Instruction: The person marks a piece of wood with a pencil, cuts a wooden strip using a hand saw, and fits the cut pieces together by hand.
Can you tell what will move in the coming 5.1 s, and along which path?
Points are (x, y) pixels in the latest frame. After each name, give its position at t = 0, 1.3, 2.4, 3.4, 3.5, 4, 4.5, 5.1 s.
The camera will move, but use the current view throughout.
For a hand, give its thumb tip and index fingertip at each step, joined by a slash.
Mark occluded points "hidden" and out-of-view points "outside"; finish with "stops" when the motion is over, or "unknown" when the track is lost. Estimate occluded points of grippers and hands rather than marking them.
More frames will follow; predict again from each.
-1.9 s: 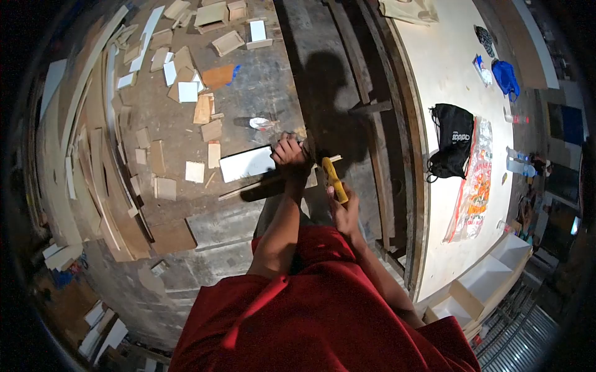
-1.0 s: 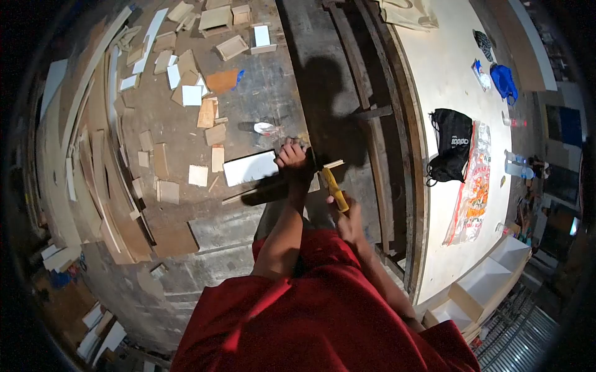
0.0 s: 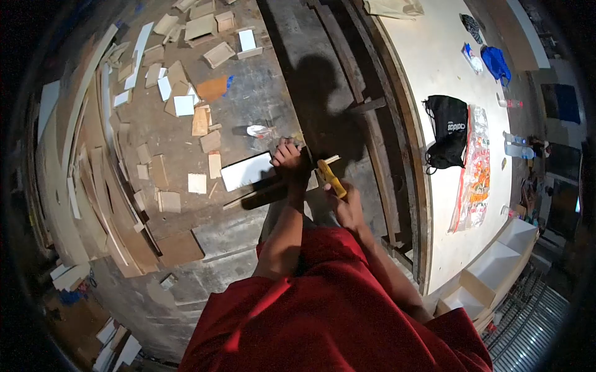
hand saw with yellow handle: (330, 176) (335, 182) (345, 160) (372, 138) (383, 138) (367, 172) (102, 225) (106, 214)
long thin wooden strip: (279, 183) (280, 184) (271, 185) (268, 195) (260, 198) (123, 265) (128, 262) (155, 261)
short cut piece of wooden strip: hidden hidden (346, 156) (356, 148) (364, 149) (316, 204) (126, 258) (125, 248)
left hand: (299, 147)/(288, 142) (299, 145)/(289, 138) (300, 146)/(290, 140) (288, 193)/(287, 183) (269, 207)/(266, 195) (112, 247)/(109, 244) (116, 244)/(114, 242) (169, 247)/(169, 243)
right hand: (328, 188)/(328, 184) (332, 190)/(332, 192) (343, 149)/(345, 151) (362, 143)/(361, 141) (373, 146)/(375, 145) (316, 205)/(349, 209) (123, 255)/(129, 257) (122, 242)/(123, 237)

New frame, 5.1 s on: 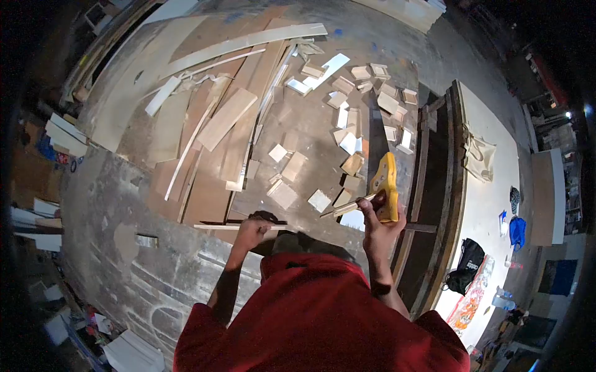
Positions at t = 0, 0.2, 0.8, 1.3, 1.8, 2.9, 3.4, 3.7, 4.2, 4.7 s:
hand saw with yellow handle: (385, 177) (380, 169) (365, 178) (406, 201) (457, 215) (457, 247) (429, 260) (419, 268) stops
long thin wooden strip: (240, 227) (257, 229) (287, 221) (299, 211) (346, 228) (326, 250) (295, 224) stops
short cut piece of wooden strip: (353, 205) (346, 204) (303, 210) (308, 199) (366, 216) (336, 222) (315, 203) stops
left hand: (269, 227)/(272, 224) (276, 224)/(276, 220) (312, 214)/(308, 212) (317, 201)/(300, 188) (365, 220)/(366, 215) (341, 229)/(340, 226) (312, 208)/(311, 205) (313, 207)/(314, 203) (308, 210)/(309, 206) (308, 214)/(312, 204)
right hand: (363, 200)/(376, 199) (356, 202)/(368, 198) (353, 212)/(359, 207) (389, 215)/(393, 218) (442, 225)/(445, 227) (453, 247)/(451, 249) (431, 258)/(428, 262) (421, 266)/(418, 270) stops

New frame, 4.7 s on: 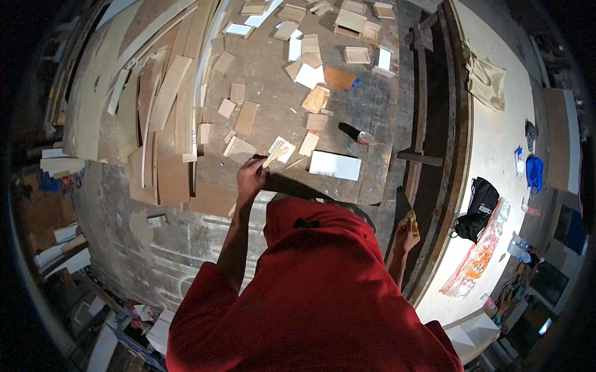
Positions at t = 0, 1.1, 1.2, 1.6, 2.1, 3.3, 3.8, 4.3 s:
hand saw with yellow handle: (411, 219) (408, 216) (407, 215) (407, 216) (408, 217) (427, 196) (420, 188) (407, 190)
long thin wooden strip: (253, 180) (250, 174) (250, 174) (251, 173) (252, 172) (374, 203) (377, 195) (365, 191)
left hand: (266, 170)/(266, 158) (263, 170)/(264, 169) (263, 170)/(264, 168) (264, 167)/(265, 163) (264, 167)/(266, 162) (395, 202)/(393, 199) (394, 194)/(391, 188) (390, 195)/(384, 190)
right hand: (413, 218)/(408, 221) (410, 215)/(404, 217) (409, 215)/(405, 217) (408, 214)/(404, 218) (410, 215)/(405, 219) (419, 201)/(419, 202) (412, 195)/(416, 197) (410, 197)/(408, 197)

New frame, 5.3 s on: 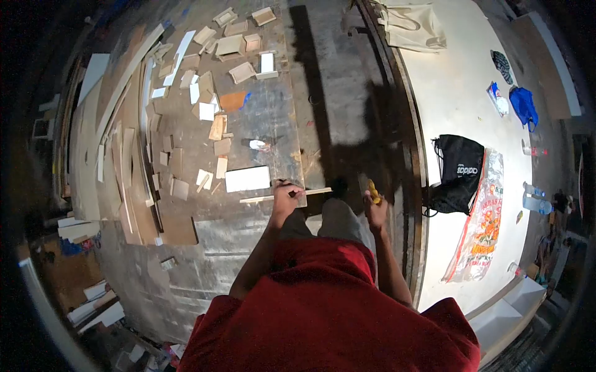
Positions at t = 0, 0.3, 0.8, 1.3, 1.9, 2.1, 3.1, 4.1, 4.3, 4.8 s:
hand saw with yellow handle: (372, 191) (369, 205) (320, 214) (309, 219) (302, 217) (303, 218) (303, 205) (306, 210) (307, 211) (309, 214)
left hand: (304, 193)/(302, 191) (303, 193)/(302, 192) (302, 192)/(301, 191) (294, 187)/(294, 188) (297, 195)/(296, 192) (296, 193)/(295, 193) (297, 173)/(293, 162) (297, 172)/(291, 166) stops
right hand: (366, 191)/(366, 197) (365, 213)/(362, 220) (316, 224)/(316, 226) (303, 230)/(307, 232) (294, 229)/(300, 230) (295, 229)/(302, 234) (294, 211)/(302, 221) (298, 216)/(304, 221) (299, 217)/(305, 224) (300, 219)/(305, 226)

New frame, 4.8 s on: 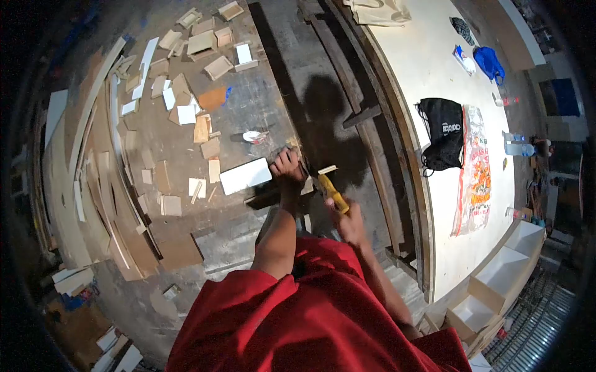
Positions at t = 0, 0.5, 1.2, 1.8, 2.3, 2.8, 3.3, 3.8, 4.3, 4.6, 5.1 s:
hand saw with yellow handle: (332, 191) (329, 191) (329, 193) (332, 194) (329, 184) (312, 181) (316, 181) (319, 185) stops
right hand: (326, 197)/(329, 205) (324, 196)/(328, 205) (324, 200)/(327, 210) (330, 203)/(332, 217) (329, 193)/(329, 204) (307, 189)/(313, 193) (313, 189)/(319, 202) (314, 192)/(317, 200) (312, 191)/(317, 200) (315, 192)/(320, 202) (313, 190)/(319, 196)

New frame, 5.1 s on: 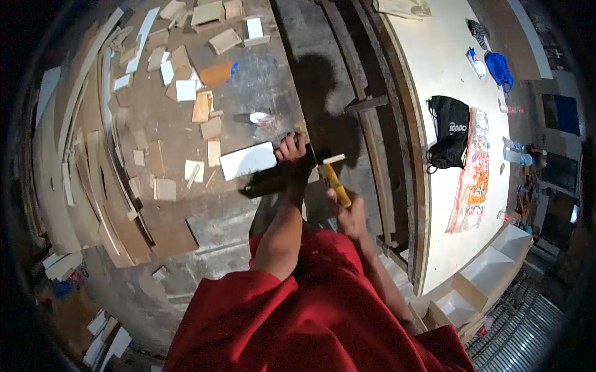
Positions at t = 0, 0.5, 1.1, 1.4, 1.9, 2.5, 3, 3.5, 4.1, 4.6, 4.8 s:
hand saw with yellow handle: (335, 183) (330, 170) (337, 174) (339, 177) (341, 178) (351, 177) (369, 174) (334, 166) (327, 161) (337, 168) (338, 172)
right hand: (329, 185)/(332, 190) (325, 175)/(327, 184) (332, 179)/(333, 188) (334, 179)/(335, 192) (336, 182)/(338, 193) (348, 180)/(350, 197) (367, 180)/(365, 196) (331, 172)/(329, 179) (325, 168)/(329, 180) (334, 175)/(336, 183) (335, 174)/(338, 185)

